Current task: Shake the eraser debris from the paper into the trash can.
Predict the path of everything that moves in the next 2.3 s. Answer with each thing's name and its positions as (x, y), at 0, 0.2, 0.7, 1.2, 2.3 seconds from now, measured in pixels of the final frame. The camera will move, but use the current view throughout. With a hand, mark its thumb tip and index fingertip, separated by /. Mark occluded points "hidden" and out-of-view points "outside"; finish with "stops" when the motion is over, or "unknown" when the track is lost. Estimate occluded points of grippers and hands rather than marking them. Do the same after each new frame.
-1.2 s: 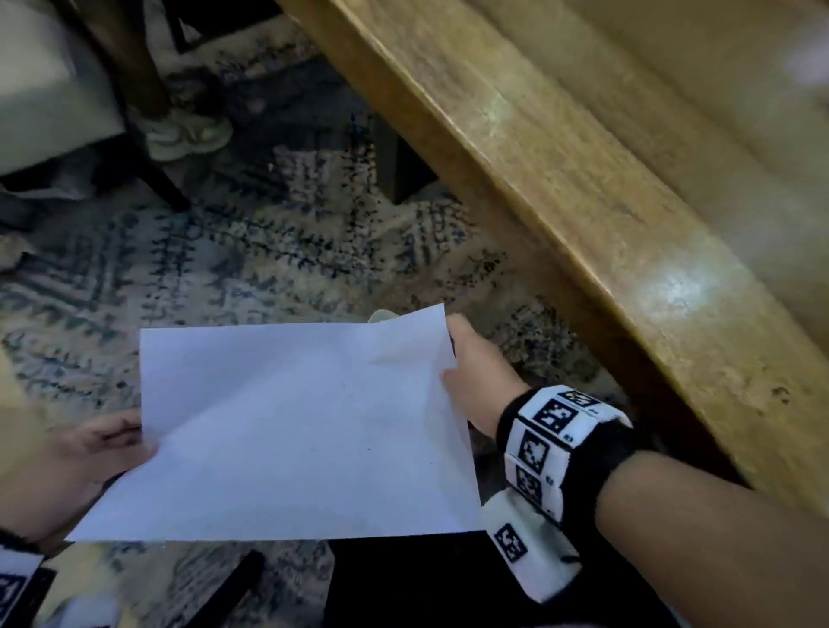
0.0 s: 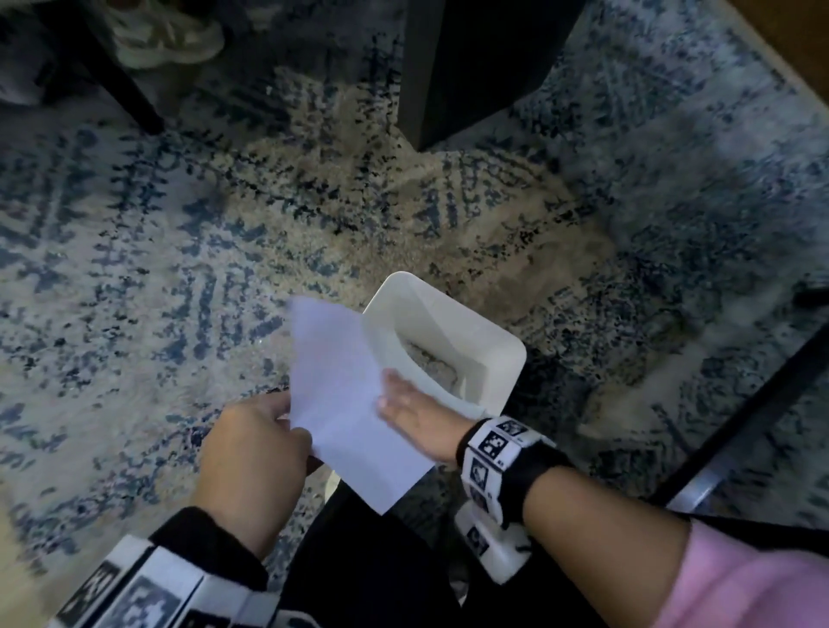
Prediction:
white sheet of paper: (365, 399) (378, 394) (365, 405) (364, 414) (358, 416)
left hand: (313, 431)/(333, 411) (342, 435)/(355, 422) (319, 450)/(343, 408) (309, 461)/(347, 416) (293, 458)/(322, 413)
right hand: (370, 401)/(383, 374) (341, 399)/(343, 346) (397, 391)/(401, 381) (403, 359)/(424, 348) (394, 389)/(402, 368)

